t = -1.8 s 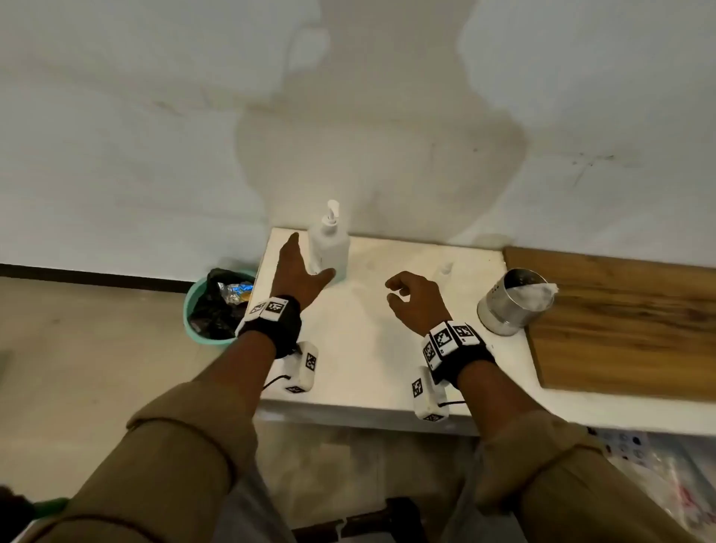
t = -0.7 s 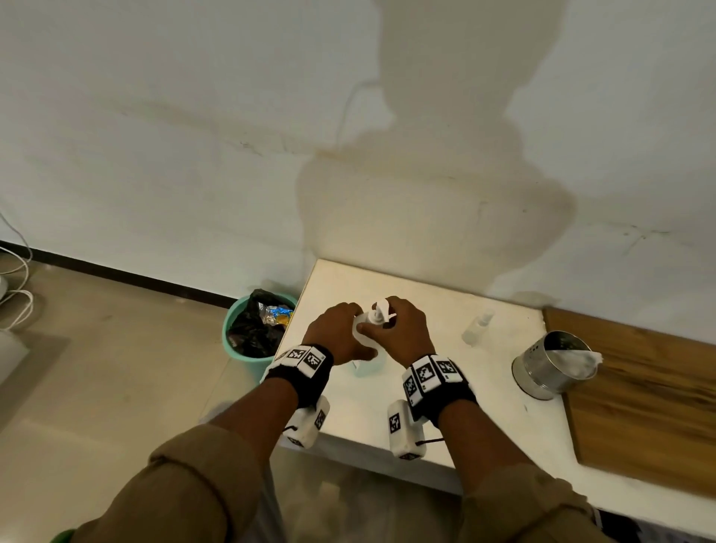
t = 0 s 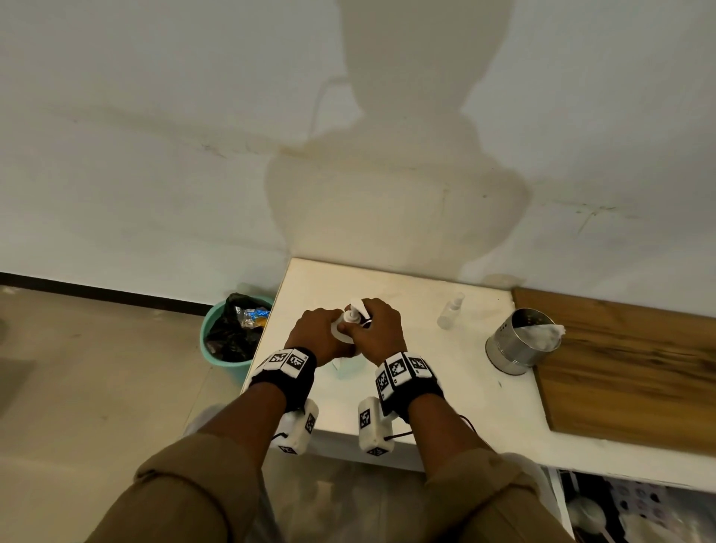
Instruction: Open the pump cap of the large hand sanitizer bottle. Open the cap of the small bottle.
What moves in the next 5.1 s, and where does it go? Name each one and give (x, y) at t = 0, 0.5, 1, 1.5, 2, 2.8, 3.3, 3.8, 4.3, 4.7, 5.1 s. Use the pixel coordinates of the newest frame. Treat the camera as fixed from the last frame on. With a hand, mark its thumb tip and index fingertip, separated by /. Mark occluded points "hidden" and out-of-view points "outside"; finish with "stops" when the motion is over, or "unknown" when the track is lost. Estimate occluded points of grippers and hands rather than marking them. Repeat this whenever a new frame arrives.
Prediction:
large translucent sanitizer bottle: (346, 343) (347, 346) (346, 342) (346, 342) (347, 344) (347, 344) (345, 341) (349, 337) (348, 332) (349, 326) (349, 320)
white pump cap with tube: (355, 312) (355, 314) (355, 314) (354, 310) (352, 315) (356, 312) (351, 301) (421, 243) (505, 290) (497, 340) (479, 354)
left hand: (362, 347)/(350, 333) (363, 350)/(353, 327) (359, 348)/(350, 333) (360, 350)/(351, 329) (361, 350)/(351, 324) (358, 351)/(350, 330) (358, 350)/(346, 325) (354, 345)/(341, 308) (355, 341)/(344, 305) (351, 338)/(342, 302) (349, 335)/(341, 298)
right hand: (341, 326)/(356, 322) (345, 325)/(357, 303) (343, 323)/(354, 310) (345, 326)/(364, 298) (348, 326)/(351, 310) (342, 328)/(361, 307) (350, 319)/(350, 296) (410, 260)/(419, 240) (492, 288)/(510, 278) (486, 329)/(503, 329) (474, 352)/(490, 352)

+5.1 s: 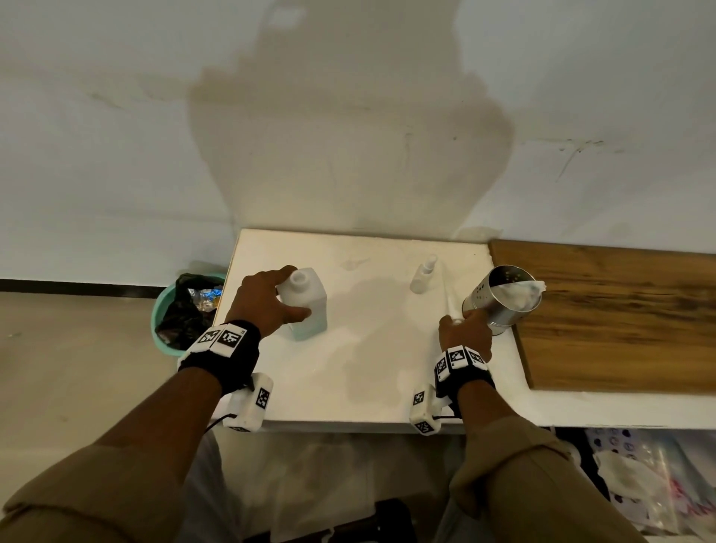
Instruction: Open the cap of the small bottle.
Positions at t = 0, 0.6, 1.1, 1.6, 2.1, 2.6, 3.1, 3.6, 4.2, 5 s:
large translucent sanitizer bottle: (304, 302) (303, 291) (306, 285) (353, 288) (383, 285) (376, 289) stops
small clear bottle: (421, 280) (421, 280) (422, 278) (425, 289) (406, 320) (342, 322) (330, 331) (322, 335) stops
small white spray cap: (430, 265) (430, 265) (429, 264) (430, 277) (408, 310) (344, 309) (335, 320) (323, 328) (321, 323) (319, 330)
left hand: (308, 317)/(296, 274) (308, 303)/(292, 260) (312, 297)/(298, 257) (353, 301)/(346, 266) (384, 308)/(361, 252) (360, 342)/(340, 322) (347, 343)/(330, 345) (339, 344)/(327, 343) (336, 344)/(321, 341) (335, 347)/(320, 348)
right hand: (449, 318)/(466, 316) (444, 315)/(475, 313) (415, 277)/(434, 260) (417, 285)/(425, 280) (397, 319)/(404, 315) (333, 309)/(344, 313) (320, 327)/(336, 320) (316, 328)/(334, 295) (311, 327)/(329, 304) (311, 324)/(322, 327)

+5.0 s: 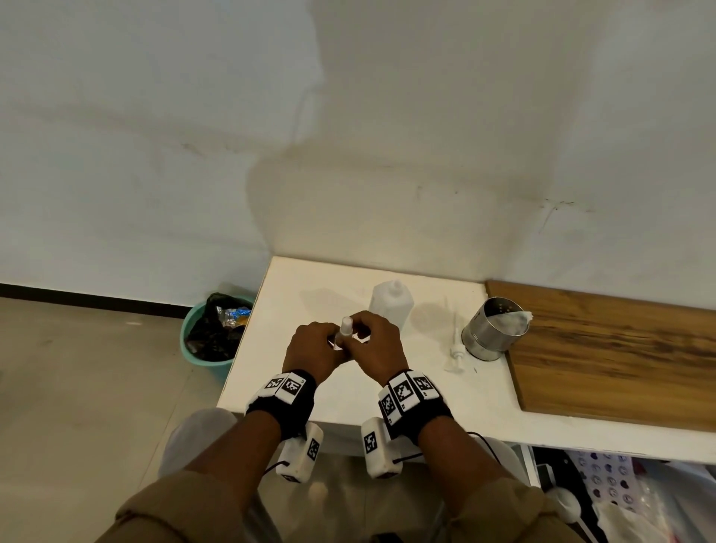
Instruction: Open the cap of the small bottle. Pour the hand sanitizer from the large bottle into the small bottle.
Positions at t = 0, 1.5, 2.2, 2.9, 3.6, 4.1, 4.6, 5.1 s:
small clear bottle: (341, 339) (334, 337) (317, 337) (316, 335) (302, 327) stops
small white spray cap: (347, 326) (392, 295) (464, 342) (447, 348) (440, 358) stops
left hand: (355, 349)/(342, 348) (344, 351)/(336, 334) (328, 348)/(320, 335) (325, 346)/(320, 333) (313, 338)/(307, 324) (312, 334)/(307, 319) stops
right hand: (338, 325)/(346, 330) (381, 303)/(388, 293) (452, 336)/(463, 335) (435, 345)/(449, 345) (335, 320)/(336, 308) (345, 312)/(357, 286) (343, 308)/(354, 288) (332, 300)/(330, 297)

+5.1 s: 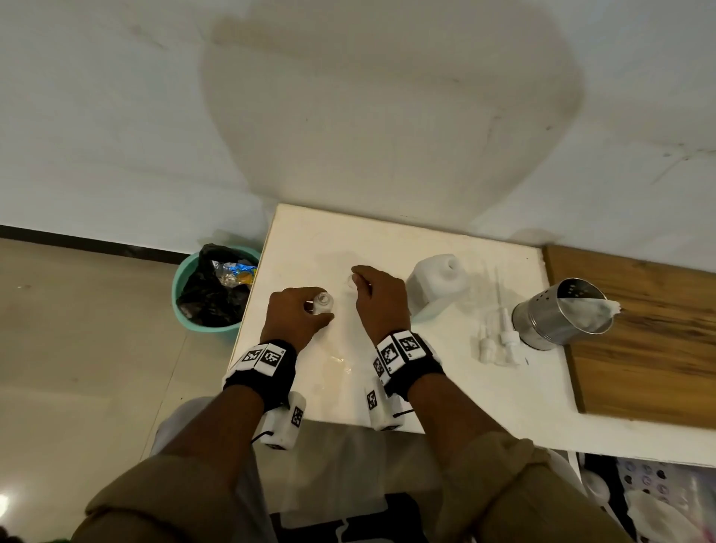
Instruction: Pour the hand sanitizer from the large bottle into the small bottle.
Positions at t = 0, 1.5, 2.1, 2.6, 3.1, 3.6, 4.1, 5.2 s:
large translucent sanitizer bottle: (434, 287) (434, 287) (434, 287) (434, 287) (434, 287) (435, 291) (447, 292) (489, 282)
small clear bottle: (320, 305) (322, 304) (321, 305) (323, 308) (339, 315) (338, 317) (364, 315) (409, 342)
small clear funnel: (354, 282) (326, 282) (320, 295) (326, 299) (343, 305) (341, 306) (368, 300) (419, 301)
left hand: (332, 317)/(323, 295) (333, 317)/(322, 293) (333, 315)/(320, 294) (335, 320)/(322, 298) (351, 329)/(339, 307) (354, 332)/(342, 312) (380, 336)/(358, 310) (413, 352)/(409, 318)
right hand: (358, 276)/(354, 268) (330, 274)/(334, 281) (323, 286)/(328, 291) (365, 291)/(364, 306) (414, 295)/(470, 287) (410, 295)/(451, 283) (419, 314)/(463, 272) (473, 314)/(501, 245)

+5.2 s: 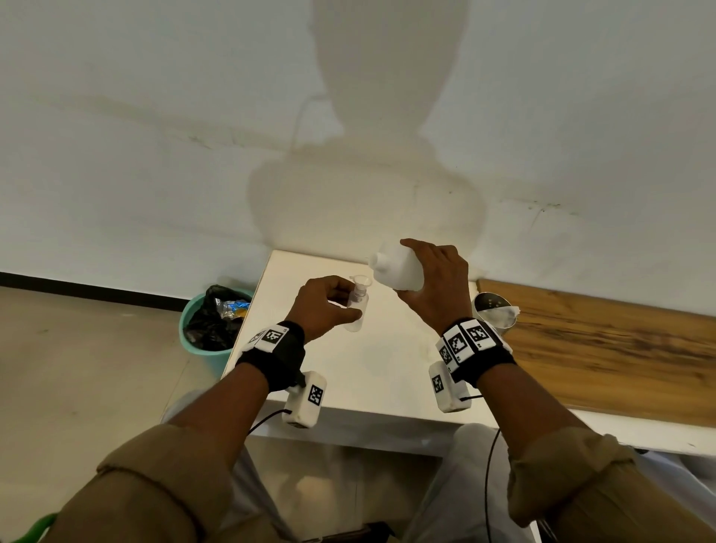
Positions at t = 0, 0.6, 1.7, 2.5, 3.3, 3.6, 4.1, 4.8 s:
large translucent sanitizer bottle: (402, 269) (399, 267) (402, 266) (403, 266) (408, 267) (411, 266) (415, 265) (418, 264)
small clear bottle: (356, 309) (357, 308) (359, 307) (360, 308) (364, 311) (365, 312) (368, 312) (371, 309)
small clear funnel: (360, 282) (361, 280) (365, 279) (367, 280) (371, 283) (371, 284) stops
left hand: (358, 316)/(355, 293) (357, 314)/(358, 291) (360, 312)/(360, 288) (361, 313)/(361, 291) (363, 316)/(365, 294) stops
right hand: (396, 292)/(405, 246) (403, 294)/(403, 247) (409, 291)/(405, 245) (413, 290)/(405, 246) (419, 291)/(411, 246) (420, 289)/(414, 244) (424, 288)/(418, 242) (428, 287)/(421, 240)

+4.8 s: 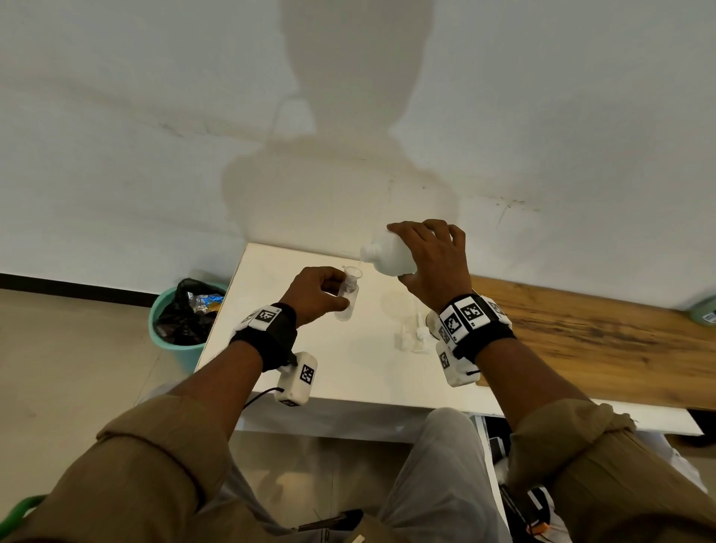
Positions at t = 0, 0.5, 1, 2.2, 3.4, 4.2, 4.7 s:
left hand: (345, 304)/(346, 284) (344, 306)/(346, 285) (343, 308)/(347, 287) (341, 312)/(344, 291) (343, 315)/(347, 294) stops

